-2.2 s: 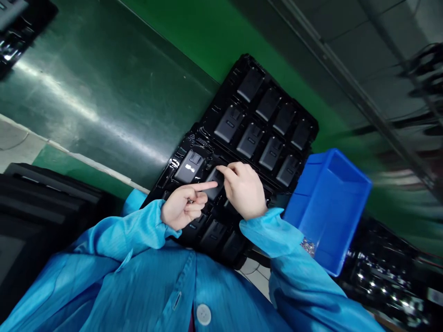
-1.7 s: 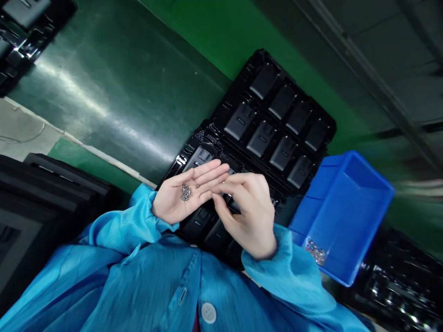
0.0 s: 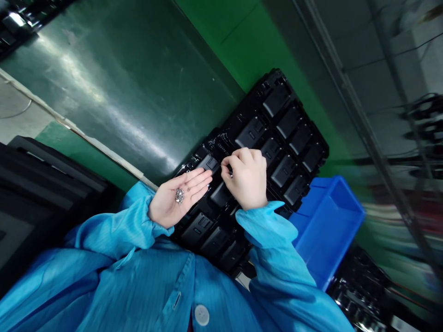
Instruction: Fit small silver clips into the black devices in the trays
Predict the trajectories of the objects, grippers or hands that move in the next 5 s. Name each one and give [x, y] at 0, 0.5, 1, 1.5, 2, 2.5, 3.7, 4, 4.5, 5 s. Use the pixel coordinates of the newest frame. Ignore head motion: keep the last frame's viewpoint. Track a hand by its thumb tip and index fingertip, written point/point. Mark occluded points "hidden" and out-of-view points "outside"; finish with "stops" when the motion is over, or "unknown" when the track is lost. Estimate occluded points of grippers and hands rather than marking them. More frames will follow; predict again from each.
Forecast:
handful of small silver clips: [179, 196] [180, 195] [185, 201] [187, 204] [186, 202] [184, 201] [181, 198] [192, 206] [241, 244] [244, 251]
left hand: [190, 173]/[202, 168] [189, 170]/[206, 168] [187, 171]/[214, 171] [191, 173]/[219, 170] [190, 173]/[216, 169] [188, 174]/[209, 173] [183, 172]/[203, 172] [197, 175]/[225, 177] [252, 212]/[276, 226] [252, 220]/[282, 236]
right hand: [226, 163]/[223, 166] [227, 176]/[222, 166] [202, 194]/[200, 195] [202, 201]/[201, 203] [198, 196]/[199, 200] [222, 162]/[220, 164] [216, 166]/[206, 155] [250, 202]/[245, 196] [265, 248]/[261, 248] [260, 245]/[257, 249]

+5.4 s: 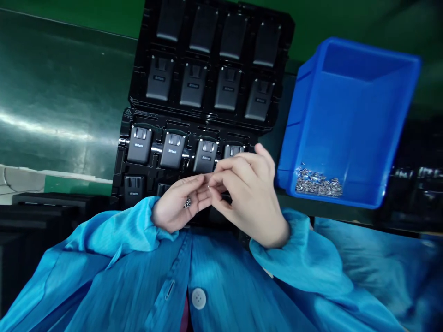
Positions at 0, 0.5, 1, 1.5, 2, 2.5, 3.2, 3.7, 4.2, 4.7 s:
handful of small silver clips: [188, 203] hidden hidden hidden hidden hidden [194, 213] [193, 219] stops
left hand: [203, 177]/[217, 177] [209, 181]/[207, 184] [203, 177]/[205, 177] [227, 206]/[224, 207] [216, 207]/[226, 205] [216, 205]/[227, 203] [196, 179]/[229, 198] [192, 180]/[216, 200] [193, 184]/[223, 203] [195, 185]/[219, 215]
right hand: [213, 183]/[211, 188] [215, 177]/[208, 182] [208, 177]/[203, 184] [227, 205]/[225, 209] [246, 199]/[243, 201] [238, 195]/[234, 196] [234, 207]/[228, 203] [196, 206]/[196, 211] [194, 210]/[197, 212] [202, 211]/[205, 218]

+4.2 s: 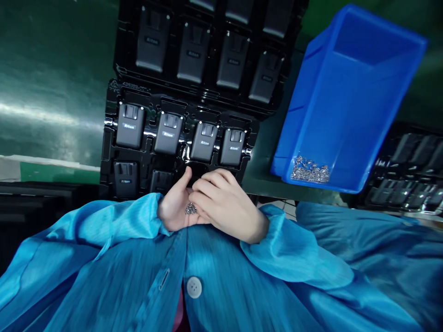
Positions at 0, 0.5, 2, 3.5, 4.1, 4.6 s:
handful of small silver clips: [191, 209] [191, 210] [189, 208] [182, 206] [162, 208] [162, 205]
left hand: [189, 171]/[221, 190] [191, 172]/[217, 202] [195, 175]/[219, 198] [181, 167]/[202, 197] [168, 171]/[198, 193] [167, 171]/[196, 191]
right hand: [191, 199]/[194, 200] [200, 199]/[202, 206] [223, 192]/[213, 183] [189, 196]/[191, 202] [209, 180]/[206, 184] [204, 178]/[202, 181]

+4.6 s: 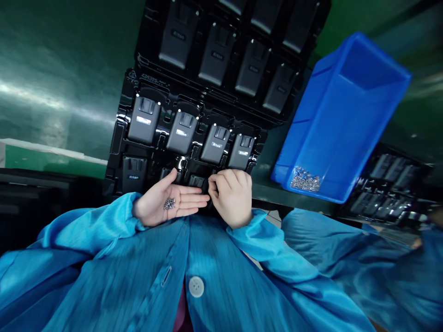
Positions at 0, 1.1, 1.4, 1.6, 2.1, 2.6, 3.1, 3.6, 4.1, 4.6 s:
handful of small silver clips: [169, 204] [174, 200] [176, 199] [175, 201] [173, 200] [166, 209] [170, 209] [167, 206] [160, 201] [161, 201]
left hand: [177, 169]/[203, 192] [169, 159]/[212, 174] [172, 160]/[213, 175] [173, 162]/[212, 175] [172, 163]/[211, 176] [178, 177]/[201, 193] [178, 176]/[203, 194] [172, 170]/[202, 191] [158, 159]/[180, 182] [159, 158]/[179, 189]
right hand: [213, 179]/[211, 182] [183, 193]/[181, 193] [182, 192]/[183, 193] [182, 191]/[183, 194] [181, 192]/[180, 194] [202, 177]/[201, 181] [196, 173]/[197, 178] [199, 172]/[199, 174] [169, 193]/[168, 195] [173, 193]/[172, 195]

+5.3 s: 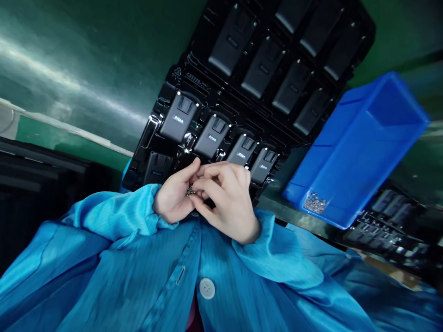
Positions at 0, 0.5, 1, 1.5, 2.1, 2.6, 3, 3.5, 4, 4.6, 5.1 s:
handful of small silver clips: [191, 191] [191, 184] [193, 190] [192, 189] [192, 190] [161, 196] [160, 197] [160, 197] [169, 196] [172, 198] [174, 196]
small silver clip: hidden hidden hidden hidden hidden [209, 184] [205, 176] hidden hidden hidden hidden
left hand: [199, 159]/[225, 163] [196, 159]/[227, 161] [198, 165]/[225, 175] [199, 166]/[217, 180] [200, 167]/[217, 179] [172, 178]/[196, 185] [172, 181]/[193, 186] [172, 181]/[193, 184] [173, 167]/[207, 179] [174, 165]/[212, 185] [179, 167]/[202, 182]
right hand: [193, 191]/[194, 190] [215, 183]/[212, 185] [208, 185]/[205, 187] [203, 184]/[203, 187] [207, 187]/[204, 191] [216, 182]/[214, 184] [209, 176]/[208, 177] [210, 184]/[205, 178] [188, 193]/[184, 191] [189, 187]/[186, 189] [188, 183]/[186, 184]

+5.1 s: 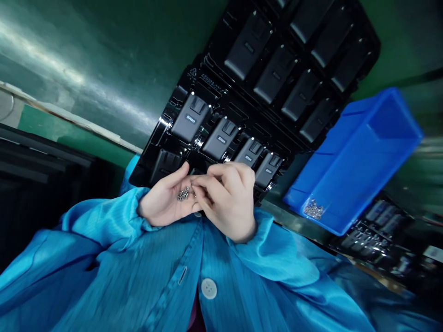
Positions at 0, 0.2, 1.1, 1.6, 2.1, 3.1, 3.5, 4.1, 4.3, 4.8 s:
handful of small silver clips: [183, 194] [183, 193] [170, 198] [170, 197] [165, 186] [174, 184] [178, 185] [178, 187] stops
left hand: [189, 165]/[214, 182] [190, 167]/[207, 181] [184, 180]/[202, 187] [184, 179]/[202, 187] [172, 161]/[200, 165] [179, 144]/[224, 148] [179, 151]/[223, 155] [185, 157]/[200, 173] stops
right hand: [198, 182]/[196, 183] [198, 180]/[194, 182] [198, 162]/[201, 168] [198, 163]/[200, 167] [188, 184]/[184, 185] [189, 183]/[187, 184] [188, 178]/[182, 180] [190, 183]/[187, 188] stops

